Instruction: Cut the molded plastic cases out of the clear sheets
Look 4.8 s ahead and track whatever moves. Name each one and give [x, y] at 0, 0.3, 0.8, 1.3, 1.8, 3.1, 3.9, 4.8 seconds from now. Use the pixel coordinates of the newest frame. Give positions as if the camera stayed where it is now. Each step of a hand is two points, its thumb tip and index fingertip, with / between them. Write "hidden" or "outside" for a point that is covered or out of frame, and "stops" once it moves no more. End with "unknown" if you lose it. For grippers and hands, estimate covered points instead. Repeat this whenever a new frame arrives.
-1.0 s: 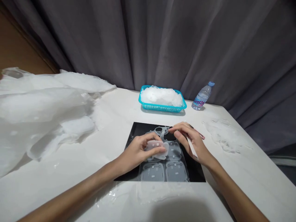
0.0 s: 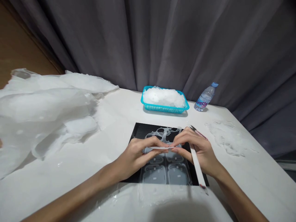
white flat craft knife: [197, 165] [198, 167] [177, 138] [174, 149] stops
pink thread snips: [199, 133] [199, 133] [199, 133] [195, 129] [183, 141] [175, 151] [194, 127] [193, 129]
clear plastic case: [160, 149] [161, 152] [158, 152] [158, 155] [156, 154] [158, 156] stops
left hand: [161, 150]/[169, 147] [165, 150]/[169, 148] [169, 149]/[164, 150] [170, 153]/[168, 153] [166, 155]/[166, 155] [164, 157]/[168, 156] [168, 152]/[165, 152] [169, 153]/[168, 153]
right hand: [173, 150]/[172, 149] [173, 152]/[172, 149] [174, 148]/[174, 148] [196, 130]/[196, 132] [184, 145]/[179, 140] [183, 156]/[170, 144] [196, 127]/[194, 126] [192, 130]/[188, 129]

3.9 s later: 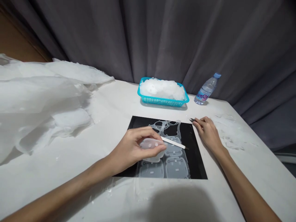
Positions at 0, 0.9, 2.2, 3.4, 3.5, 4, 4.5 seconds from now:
pink thread snips: [193, 121] [192, 122] [173, 147] [175, 143] [182, 135] [187, 125] [191, 120]
left hand: [164, 147]/[162, 147] [166, 148]/[164, 147] [161, 154]/[164, 154] [160, 154]/[164, 152] [162, 152]/[163, 150] [166, 150]/[164, 146] [166, 147]/[165, 140]
right hand: [195, 121]/[193, 120] [191, 123]/[187, 123] [179, 148]/[169, 143] [181, 145]/[171, 145] [186, 137]/[178, 137] [190, 126]/[184, 125] [193, 120]/[190, 119]

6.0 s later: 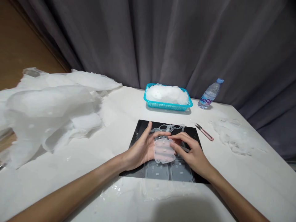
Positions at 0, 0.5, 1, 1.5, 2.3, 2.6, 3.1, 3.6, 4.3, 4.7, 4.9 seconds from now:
white flat craft knife: [171, 141] [171, 141] [171, 141] [171, 141] [171, 141] [171, 141] [176, 142] [215, 143] [212, 163] [207, 159] [206, 158]
clear molded plastic sheet: [170, 166] [170, 166] [170, 166] [170, 166] [170, 166] [170, 166] [167, 154] [169, 148] [170, 147] [169, 152] [169, 152]
clear plastic case: [164, 150] [166, 150] [169, 148] [169, 146] [171, 140] [183, 90] hidden hidden hidden hidden hidden
left hand: [152, 122]/[171, 134] [152, 121]/[172, 133] [152, 121]/[173, 135] [152, 121]/[173, 135] [166, 139]/[173, 138] [170, 168]/[175, 148] [168, 162]/[169, 137] [175, 171]/[176, 158] [175, 166]/[175, 154] [155, 127]/[163, 130] [158, 134]/[164, 131]
right hand: [172, 144]/[168, 140] [175, 141]/[172, 139] [178, 138]/[176, 138] [188, 129]/[179, 132] [180, 134]/[179, 135] [189, 84]/[188, 91] [179, 151]/[184, 146] [195, 147]/[197, 149] [187, 157]/[187, 160] [186, 149]/[184, 150] [185, 147]/[184, 146]

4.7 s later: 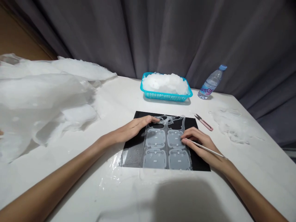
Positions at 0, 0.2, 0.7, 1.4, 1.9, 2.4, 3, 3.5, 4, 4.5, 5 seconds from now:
white flat craft knife: [206, 149] [205, 148] [202, 145] [204, 145] [211, 146] [207, 151] [199, 159] [204, 158] [197, 158] [222, 137] [213, 147]
clear plastic case: [176, 139] [176, 139] [176, 139] [176, 139] [176, 139] [176, 139] [176, 139] [176, 139] [176, 139] [185, 123] [171, 136]
left hand: [151, 118]/[161, 122] [155, 126]/[161, 122] [154, 155]/[157, 137] [142, 142]/[142, 147] [151, 131]/[150, 130] [177, 153]/[175, 141] [176, 154]/[174, 141] [177, 154]/[176, 137] [178, 151]/[173, 122] [176, 141]/[171, 125] [172, 131]/[166, 133]
right hand: [184, 139]/[182, 140] [184, 137]/[182, 137] [183, 134]/[182, 133] [183, 134]/[183, 134] [186, 135]/[185, 135] [183, 145]/[182, 146] [181, 149]/[177, 151] [185, 150]/[180, 150] [179, 148]/[172, 144] [193, 123]/[187, 123] [197, 127]/[186, 134]

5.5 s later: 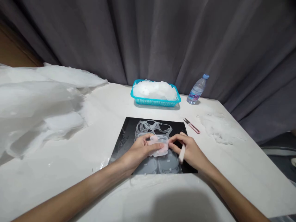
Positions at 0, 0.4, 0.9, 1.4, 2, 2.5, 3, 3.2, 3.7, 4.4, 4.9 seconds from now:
white flat craft knife: [182, 153] [192, 144] [169, 141] [184, 145] [185, 146] [183, 144] [186, 130] [184, 134] [180, 144] [170, 163] [171, 162]
clear molded plastic sheet: [158, 158] [158, 158] [158, 158] [158, 158] [158, 158] [158, 158] [158, 158] [158, 158] [152, 154] [151, 147] [151, 147]
clear plastic case: [159, 146] [158, 149] [161, 154] [157, 146] [159, 145] [157, 145] [160, 130] [159, 90] hidden hidden hidden
left hand: [168, 144]/[160, 141] [164, 139]/[159, 146] [160, 153]/[164, 157] [159, 136]/[157, 143] [157, 133]/[159, 138] [149, 124]/[161, 135] [151, 145]/[155, 136] [145, 156]/[151, 139] [150, 163]/[151, 142] [154, 164]/[154, 136] [150, 155]/[156, 138]
right hand: [169, 143]/[167, 145] [176, 135]/[173, 134] [163, 136]/[163, 140] [169, 136]/[167, 136] [168, 138]/[167, 140] [167, 137]/[166, 139] [169, 120]/[170, 124] [166, 83]/[167, 92] [159, 134]/[160, 139] [153, 156]/[150, 158] [155, 155]/[152, 156]

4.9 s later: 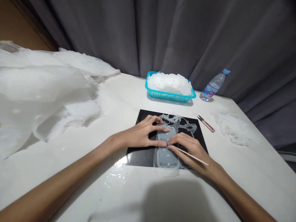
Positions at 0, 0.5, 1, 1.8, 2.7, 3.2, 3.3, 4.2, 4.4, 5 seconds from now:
white flat craft knife: [190, 155] [195, 153] [171, 160] [174, 156] [186, 154] [190, 150] [190, 155] [191, 162] [192, 157] [182, 158]
clear molded plastic sheet: [174, 139] [174, 139] [174, 139] [174, 139] [178, 135] stops
clear plastic case: [167, 157] [167, 157] [167, 157] [165, 154] [171, 151] [168, 146] [167, 144] [162, 132] [164, 137] [163, 140]
left hand: [166, 148]/[170, 131] [164, 142]/[170, 130] [163, 139]/[170, 128] [165, 144]/[160, 147] [170, 141]/[160, 142] [174, 145]/[168, 144] [172, 142]/[166, 141] [167, 123]/[161, 125] [169, 129]/[169, 128] [173, 144]/[170, 144]
right hand: [172, 147]/[169, 148] [174, 145]/[173, 146] [164, 148]/[166, 146] [166, 145]/[165, 147] [173, 145]/[174, 148] [175, 147]/[174, 142] [176, 152]/[175, 148] [185, 150]/[189, 156] [183, 150]/[181, 149] [174, 147]/[174, 151]

